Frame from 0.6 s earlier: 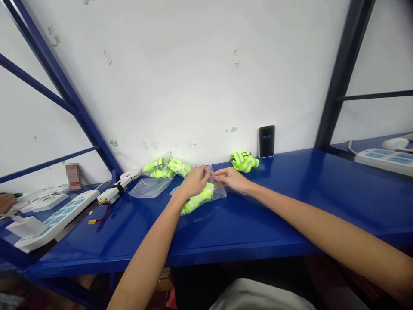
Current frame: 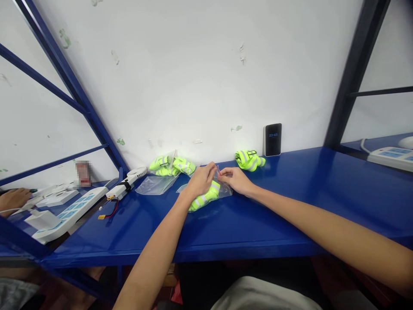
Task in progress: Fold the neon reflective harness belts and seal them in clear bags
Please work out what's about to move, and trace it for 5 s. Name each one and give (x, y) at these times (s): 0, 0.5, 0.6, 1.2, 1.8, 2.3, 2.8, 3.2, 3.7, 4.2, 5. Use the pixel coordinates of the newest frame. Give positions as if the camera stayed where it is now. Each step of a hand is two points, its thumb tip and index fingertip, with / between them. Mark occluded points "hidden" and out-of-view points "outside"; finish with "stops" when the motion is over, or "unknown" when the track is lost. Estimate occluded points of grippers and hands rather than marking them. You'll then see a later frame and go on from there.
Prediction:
left hand: (216, 168)/(216, 174) (216, 171)/(218, 174) (217, 172)/(219, 173) (215, 171)/(217, 173) (216, 173)/(218, 176) (216, 174)/(218, 176) (212, 170)/(213, 172) (209, 168)/(211, 170) stops
right hand: (216, 178)/(218, 179) (217, 176)/(216, 179) (218, 176)/(217, 180) (217, 177)/(217, 181) (218, 177)/(218, 183) (218, 176)/(219, 184) (218, 177)/(221, 183) (218, 175)/(221, 180) (227, 180)/(224, 178) (229, 180)/(231, 184) (221, 182)/(224, 186)

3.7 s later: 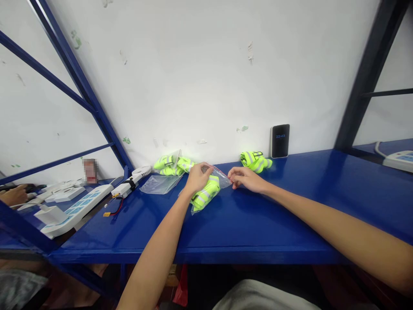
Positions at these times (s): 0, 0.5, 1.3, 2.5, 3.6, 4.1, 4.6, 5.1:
rolled neon reflective harness belt: (205, 194) (207, 195) (207, 193) (213, 192) (212, 164) stops
clear zip bag: (209, 189) (212, 189) (212, 188) (218, 188) (215, 164) stops
neon reflective harness belt with black buckle: (255, 161) (255, 161) (255, 161) (255, 161) (255, 161) (253, 159) (244, 180) (242, 184)
right hand: (233, 181)/(229, 179) (235, 181)/(236, 186) (226, 183)/(229, 187) (223, 173)/(228, 180) (224, 151)/(223, 156) (250, 150)/(249, 153) (258, 177)/(244, 170) (246, 186)/(236, 166)

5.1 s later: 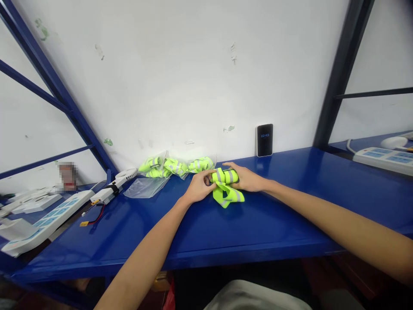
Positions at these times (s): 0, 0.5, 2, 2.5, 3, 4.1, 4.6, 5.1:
neon reflective harness belt with black buckle: (226, 185) (229, 192) (221, 218) (226, 220) (227, 222) (219, 217) stops
right hand: (232, 186)/(222, 166) (227, 169)/(225, 157) (226, 170)/(225, 172) (229, 166)/(223, 175) (228, 172)/(221, 170) (221, 158)/(218, 152) (215, 163)/(210, 166) (212, 170)/(211, 169)

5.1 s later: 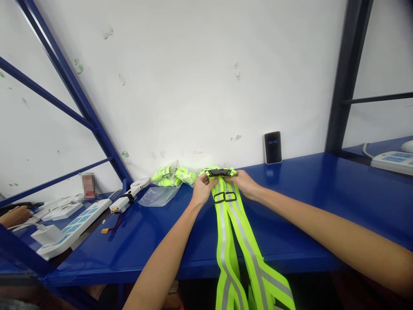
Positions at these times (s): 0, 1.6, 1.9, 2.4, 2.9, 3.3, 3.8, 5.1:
right hand: (222, 178)/(221, 177) (223, 178)/(224, 163) (225, 177)/(224, 168) (226, 170)/(219, 162) (227, 180)/(221, 166) (228, 180)/(224, 171) (230, 178)/(223, 172) (226, 168)/(218, 170)

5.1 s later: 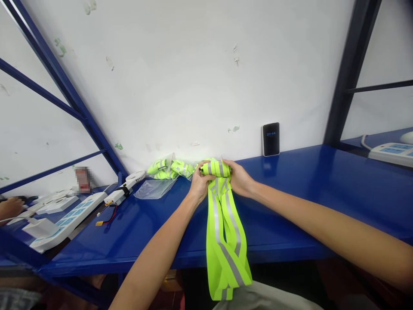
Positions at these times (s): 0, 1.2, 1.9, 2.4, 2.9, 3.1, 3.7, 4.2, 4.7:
neon reflective harness belt with black buckle: (223, 214) (230, 213) (219, 206) (226, 193) (224, 193) (221, 188) (222, 182) (219, 185) (222, 188)
left hand: (216, 177)/(209, 163) (211, 166)/(212, 162) (210, 166)/(222, 172) (214, 173)/(221, 174) (215, 167)/(218, 165) (205, 162)/(211, 161) (203, 163)/(208, 158) (202, 162)/(213, 160) (207, 167)/(208, 161)
right hand: (222, 160)/(214, 162) (217, 170)/(214, 164) (220, 169)/(217, 166) (225, 175)/(223, 156) (230, 171)/(224, 152) (226, 169)/(218, 153) (223, 163)/(225, 161) (221, 164)/(226, 162) (225, 165)/(225, 166)

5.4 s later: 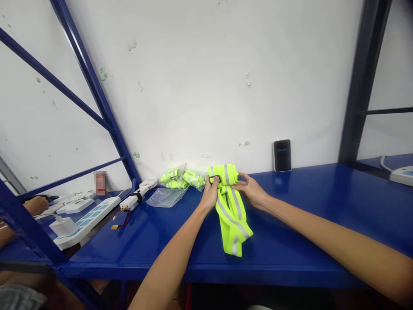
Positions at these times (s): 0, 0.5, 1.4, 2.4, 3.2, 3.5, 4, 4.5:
neon reflective harness belt with black buckle: (229, 200) (224, 200) (231, 198) (233, 182) (235, 190) (233, 193) (229, 192) (227, 201)
left hand: (217, 177)/(215, 174) (221, 180)/(218, 177) (222, 178)/(224, 176) (231, 185)/(226, 178) (238, 196)/(236, 188) (237, 190)/(234, 186) (228, 184)/(223, 179) (219, 178)/(220, 179)
right hand: (231, 187)/(232, 175) (229, 185)/(225, 179) (237, 190)/(232, 177) (234, 183)/(238, 174) (235, 187)/(232, 177) (237, 179)/(232, 182) (227, 191)/(227, 178) (224, 200)/(223, 189)

